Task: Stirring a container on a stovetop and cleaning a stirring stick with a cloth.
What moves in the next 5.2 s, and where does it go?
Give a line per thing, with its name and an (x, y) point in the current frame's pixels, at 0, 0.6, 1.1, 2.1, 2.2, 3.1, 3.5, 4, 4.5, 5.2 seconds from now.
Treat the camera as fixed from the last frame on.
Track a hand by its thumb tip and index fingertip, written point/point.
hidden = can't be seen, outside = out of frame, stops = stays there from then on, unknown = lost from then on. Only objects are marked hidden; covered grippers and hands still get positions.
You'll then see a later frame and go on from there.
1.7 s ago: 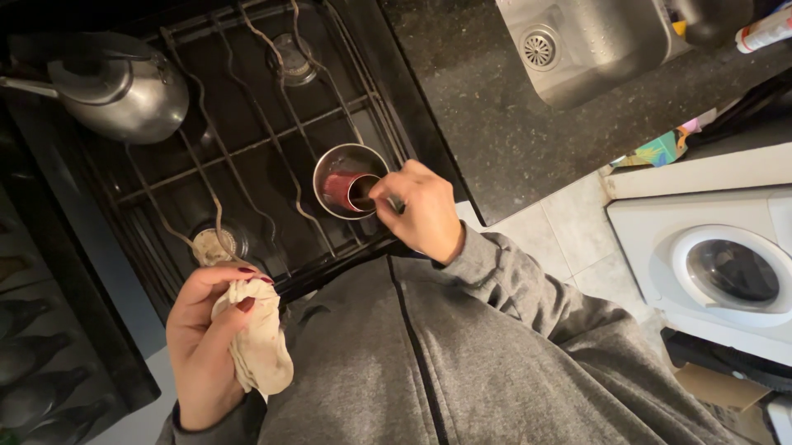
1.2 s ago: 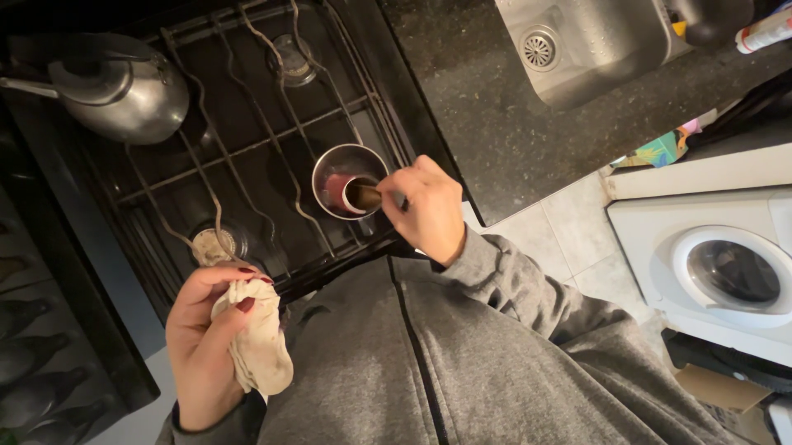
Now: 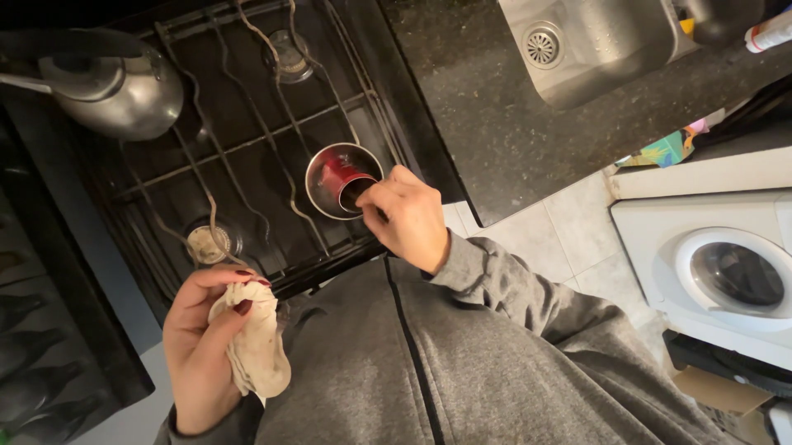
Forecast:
wooden stirring stick: hidden (355, 194) (371, 189) (359, 197) (370, 196) (370, 192) (370, 191) (367, 198) (375, 187) (371, 195)
right hand: (371, 204)/(366, 200) (369, 205)/(364, 201) (379, 195)/(376, 194) (378, 202)/(374, 198) (381, 200)/(377, 196) stops

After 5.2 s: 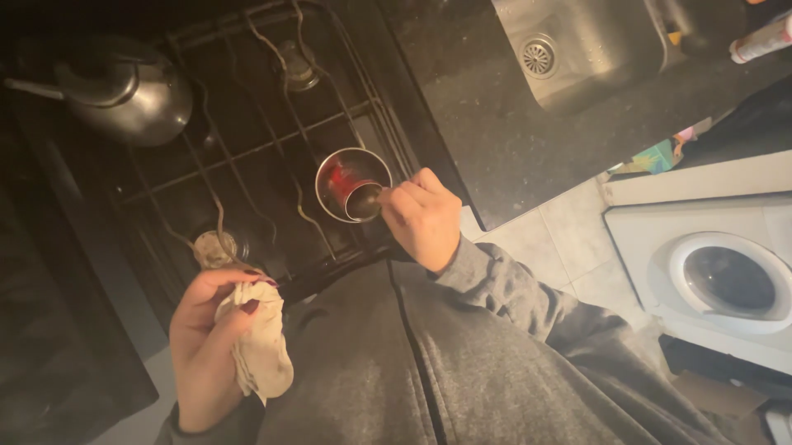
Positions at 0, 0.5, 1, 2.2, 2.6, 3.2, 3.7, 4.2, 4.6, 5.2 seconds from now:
right hand: (388, 205)/(383, 200) (386, 205)/(383, 201) (385, 207)/(381, 201) (385, 207)/(381, 202) (385, 207)/(383, 201) (390, 203)/(385, 201) (387, 205)/(385, 200) (391, 204)/(388, 201) (392, 206)/(391, 204) (395, 214)/(398, 214)

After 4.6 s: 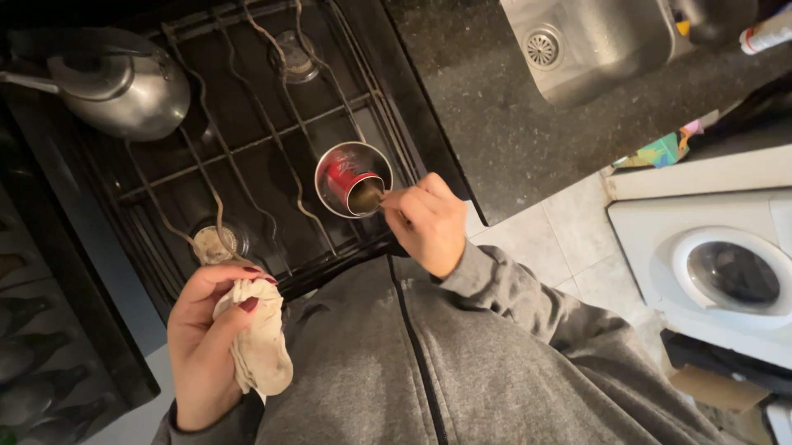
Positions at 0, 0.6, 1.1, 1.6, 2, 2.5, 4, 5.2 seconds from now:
red cut-open soda can: (355, 187) (355, 187) (355, 187) (355, 187) (355, 187) (355, 187) (355, 187) (396, 179)
wooden stirring stick: (375, 194) (376, 194) (369, 191) (396, 184) (403, 165) (398, 158) (403, 162) (395, 157)
off-white cloth rag: (259, 337) (261, 337) (266, 338) (288, 352) (368, 319) (397, 329) (313, 222) (365, 173)
left hand: (249, 302)/(249, 275) (251, 305)/(252, 276) (257, 306)/(256, 277) (290, 313)/(314, 293) (387, 275)/(399, 273) (401, 315)/(402, 309) (313, 220)/(302, 215) (364, 172)/(360, 169)
right hand: (389, 203)/(388, 202) (392, 212)/(395, 212) (385, 198)/(381, 194) (417, 189)/(416, 185) (432, 167)/(430, 167) (425, 162)/(422, 160) (428, 155)/(430, 154) (414, 147)/(421, 142)

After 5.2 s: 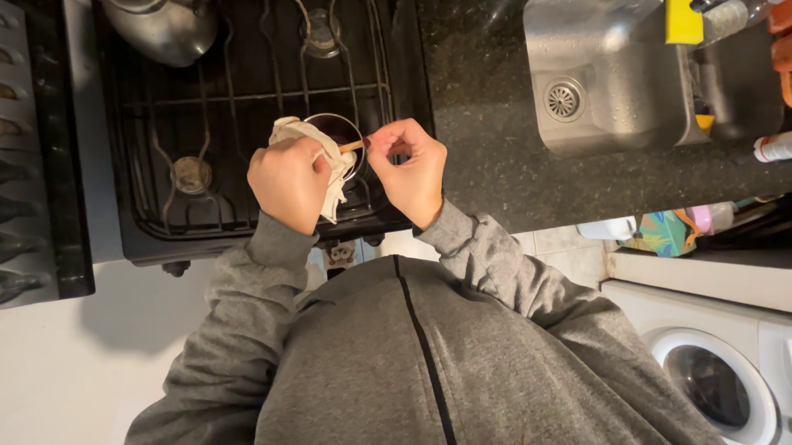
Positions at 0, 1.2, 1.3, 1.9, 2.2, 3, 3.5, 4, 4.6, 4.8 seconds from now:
red cut-open soda can: (337, 146) hidden hidden (460, 146) (474, 129) (451, 116) (457, 98) stops
wooden stirring stick: (351, 146) (359, 134) (367, 133) (464, 141) (465, 133) (446, 127) (445, 123) (457, 118) (456, 91) (456, 91)
off-white cloth rag: (322, 158) (330, 143) (335, 140) (429, 166) (424, 161) (389, 164) (390, 174) (389, 174) (401, 196) (404, 212)
left hand: (321, 157)/(318, 153) (319, 132)/(313, 128) (324, 128)/(322, 123) (428, 140)/(424, 142) (418, 140)/(416, 143) (376, 150)/(380, 146) (373, 172)/(377, 165) (371, 181)/(381, 157) (397, 207)/(402, 178) (393, 211)/(403, 187)
right hand: (370, 141)/(377, 138) (378, 125)/(383, 124) (384, 123)/(389, 121) (468, 140)/(471, 137) (455, 146)/(460, 140) (436, 154)/(442, 147) (440, 151)/(443, 141) (457, 161)/(456, 148) (412, 228)/(420, 200) (442, 203)/(440, 186)

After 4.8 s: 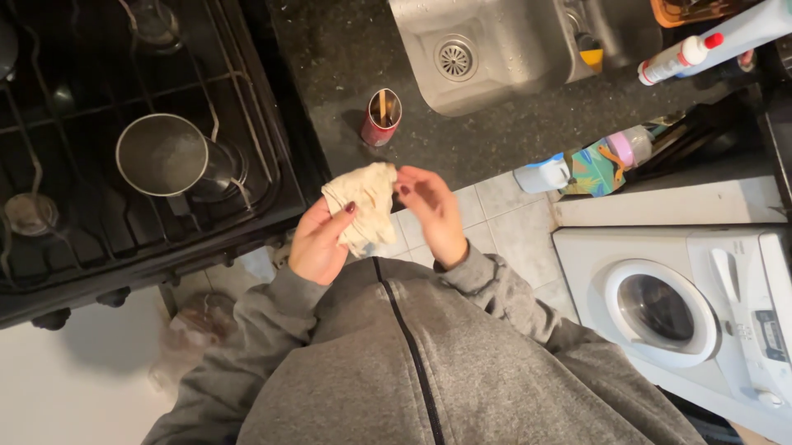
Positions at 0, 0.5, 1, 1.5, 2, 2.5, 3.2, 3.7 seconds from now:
wooden stirring stick: (382, 105) (382, 105) (382, 105) (382, 105) (382, 105) (382, 105) (382, 105) (381, 121)
off-white cloth rag: (364, 206) (380, 216) (390, 208) (436, 208) (409, 215) (393, 229) (345, 177) (366, 201)
left hand: (351, 207)/(359, 178) (356, 215)/(373, 199) (351, 212)/(369, 202) (397, 244)/(391, 187) (362, 248)/(352, 232) (354, 249)/(358, 237) (351, 194)/(330, 161) (378, 203)/(345, 168)
right hand: (404, 191)/(400, 172) (419, 187)/(404, 187) (452, 186)/(436, 187) (461, 181)/(448, 185) (456, 180)/(451, 153) (443, 216)/(431, 205) (388, 161)/(387, 139) (394, 187)/(388, 171)

